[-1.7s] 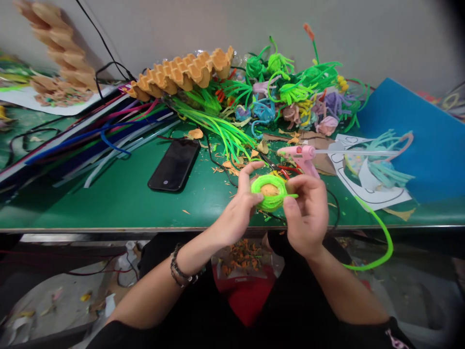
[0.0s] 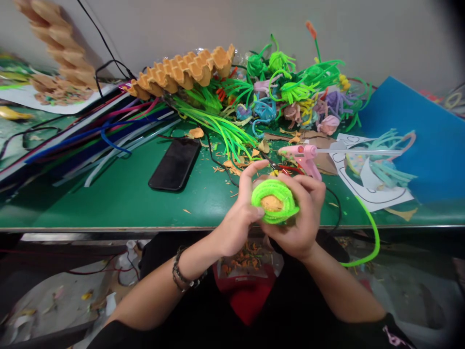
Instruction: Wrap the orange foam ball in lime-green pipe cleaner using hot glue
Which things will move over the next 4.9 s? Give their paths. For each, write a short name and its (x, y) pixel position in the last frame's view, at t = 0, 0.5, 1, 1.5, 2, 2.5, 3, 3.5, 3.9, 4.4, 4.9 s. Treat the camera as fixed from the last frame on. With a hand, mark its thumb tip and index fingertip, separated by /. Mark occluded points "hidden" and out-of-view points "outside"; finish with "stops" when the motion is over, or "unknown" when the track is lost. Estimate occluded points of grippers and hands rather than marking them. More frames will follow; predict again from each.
orange foam ball wrapped in lime-green pipe cleaner: (273, 202) (278, 190) (283, 176) (264, 193) (261, 183) (266, 185) (269, 193) (281, 217) (271, 200) (261, 187) (264, 187)
pink hot glue gun: (304, 156) (304, 156) (304, 156) (304, 156) (304, 156) (304, 156) (304, 156) (304, 156) (306, 155) (344, 147) (349, 177)
left hand: (264, 215)/(266, 165) (269, 199)/(272, 161) (268, 206)/(273, 161) (270, 212)/(279, 167) (267, 199)/(271, 169) (270, 202)/(281, 162) (272, 210)/(286, 168) (281, 230)/(308, 191) (272, 206)/(282, 187) (264, 191)/(269, 174) (270, 203)/(272, 173)
right hand: (255, 216)/(275, 176) (261, 206)/(284, 168) (272, 192)/(300, 159) (258, 205)/(259, 180) (277, 193)/(269, 177) (280, 195)/(273, 192) (284, 194)/(280, 193) (280, 185)/(280, 185) (304, 164)/(322, 158) (324, 155)/(333, 149) (314, 189)/(335, 202)

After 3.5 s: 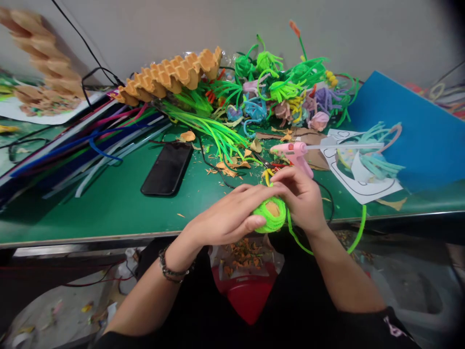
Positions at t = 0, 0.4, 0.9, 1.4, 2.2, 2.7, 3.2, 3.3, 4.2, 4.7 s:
orange foam ball wrapped in lime-green pipe cleaner: (270, 214) (260, 199) (251, 186) (252, 186) (250, 187) (244, 183) (245, 184) (246, 184) (244, 182) (249, 188)
pink hot glue gun: (295, 153) (296, 153) (331, 142) (334, 172) (330, 170) (331, 169) (336, 169) (337, 169) (345, 145) (304, 155)
left hand: (269, 228)/(294, 188) (260, 204)/(271, 185) (252, 190)/(258, 173) (257, 201)/(261, 172) (258, 202)/(260, 172) (251, 196)/(255, 168) (252, 201)/(257, 169) (251, 200)/(258, 169) (249, 194)/(251, 167) (253, 197)/(254, 174)
right hand: (269, 184)/(269, 183) (295, 161)/(311, 154) (313, 152)/(322, 145) (302, 185)/(324, 197) (312, 183)/(329, 196) (312, 182)/(329, 193) (313, 183)/(338, 198) (315, 183)/(337, 196) (316, 158)/(323, 158) (308, 174)/(312, 167)

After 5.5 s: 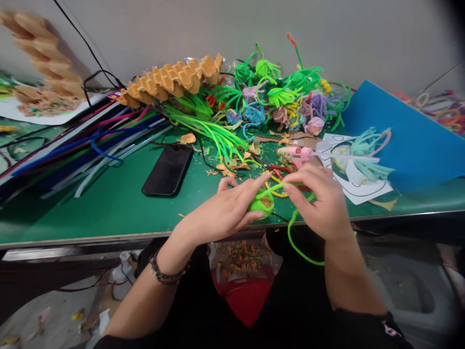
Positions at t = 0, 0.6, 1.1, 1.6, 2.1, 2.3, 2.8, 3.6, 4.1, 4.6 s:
orange foam ball wrapped in lime-green pipe cleaner: (261, 202) (256, 192) (255, 189) (254, 188) (260, 189) (261, 187) (265, 187) (249, 197) (253, 190) (255, 191)
left hand: (266, 216)/(276, 173) (258, 209)/(268, 170) (257, 207)/(268, 166) (251, 203)/(252, 148) (241, 192)/(243, 151) (243, 195)/(241, 150) (254, 197)/(253, 142) (257, 213)/(256, 183) (254, 208)/(257, 173) (249, 203)/(243, 186)
right hand: (284, 184)/(281, 188) (278, 194)/(288, 211) (272, 190)/(271, 185) (275, 193)/(262, 167) (242, 210)/(265, 155) (249, 207)/(284, 158) (258, 203)/(267, 176) (250, 207)/(247, 177) (251, 224)/(264, 176) (272, 208)/(276, 184)

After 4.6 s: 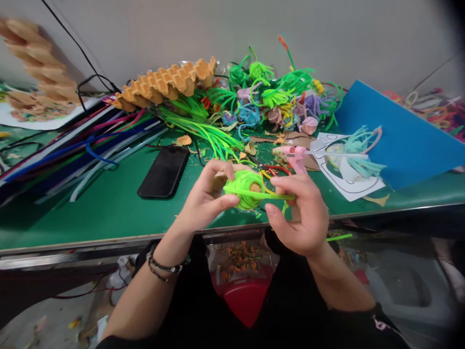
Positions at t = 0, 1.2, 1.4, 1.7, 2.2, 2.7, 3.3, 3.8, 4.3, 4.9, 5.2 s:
orange foam ball wrapped in lime-green pipe cleaner: (246, 189) (255, 190) (252, 193) (250, 194) (252, 188) (251, 187) (253, 188) (252, 189) (254, 194) (253, 194) (247, 189)
left hand: (241, 201)/(235, 184) (245, 200)/(255, 164) (267, 228)/(260, 162) (265, 217)/(265, 168) (265, 204)/(267, 173) (255, 198)/(260, 175) (252, 190)/(265, 180) (257, 195)/(263, 176) (262, 202)/(262, 178) (271, 216)/(261, 172) (257, 206)/(250, 168)
right hand: (263, 205)/(265, 181) (242, 208)/(256, 170) (245, 208)/(252, 173) (249, 209)/(250, 174) (262, 200)/(275, 208) (262, 196)/(278, 204) (265, 196)/(280, 205) (266, 198)/(280, 204) (265, 200)/(280, 207) (269, 201)/(274, 211) (263, 203)/(264, 197)

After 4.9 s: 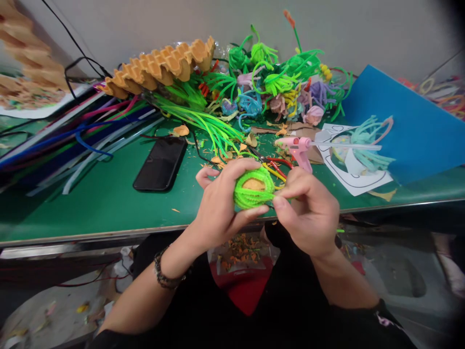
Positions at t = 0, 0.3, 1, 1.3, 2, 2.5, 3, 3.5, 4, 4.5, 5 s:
orange foam ball wrapped in lime-green pipe cleaner: (254, 188) (247, 182) (254, 181) (258, 180) (257, 181) (252, 178) (248, 175) (246, 181) (249, 188) (249, 186) (243, 175)
left hand: (273, 212)/(263, 164) (258, 201)/(251, 159) (247, 191)/(260, 156) (252, 191)/(264, 154) (253, 185)/(278, 159) (262, 185)/(260, 159) (264, 191)/(256, 153) (257, 186)/(243, 174) (266, 207)/(264, 166) (267, 199)/(264, 168) (257, 182)/(249, 153)
right hand: (271, 196)/(276, 207) (265, 198)/(267, 192) (242, 195)/(256, 157) (249, 192)/(254, 158) (254, 192)/(262, 164) (266, 183)/(261, 181) (265, 186)/(261, 184) (247, 199)/(253, 178) (257, 202)/(256, 188) (279, 190)/(277, 189) (236, 274)/(228, 259)

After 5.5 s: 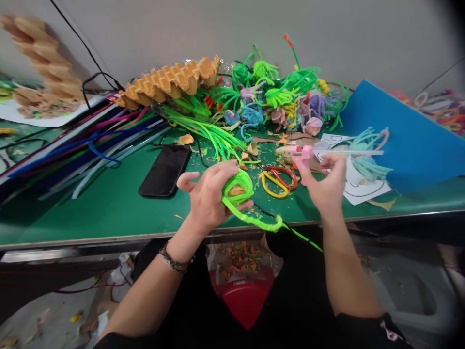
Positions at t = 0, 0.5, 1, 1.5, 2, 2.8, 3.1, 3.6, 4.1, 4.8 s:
orange foam ball wrapped in lime-green pipe cleaner: (238, 187) (241, 186) (237, 180) (238, 181) (235, 180) (241, 182) (241, 181) (240, 180) (242, 182) (253, 193)
pink hot glue gun: (301, 155) (301, 151) (314, 179) (305, 181) (310, 180) (324, 154) (301, 159) (282, 171) stops
left hand: (254, 200)/(239, 169) (257, 196)/(245, 168) (250, 185)/(240, 163) (252, 191)/(241, 164) (251, 187)/(239, 163) (256, 190)/(249, 168) (253, 187)/(248, 166) (251, 184)/(246, 166) (252, 184)/(250, 166) (264, 198)/(258, 180)
right hand: (300, 167)/(321, 158) (298, 161)/(299, 157) (285, 187)/(307, 206) (290, 188)/(303, 204) (293, 183)/(296, 184) (306, 166)/(315, 159) (298, 171)/(298, 158) (289, 178)/(285, 171) (255, 220)/(258, 188) (267, 199)/(275, 205)

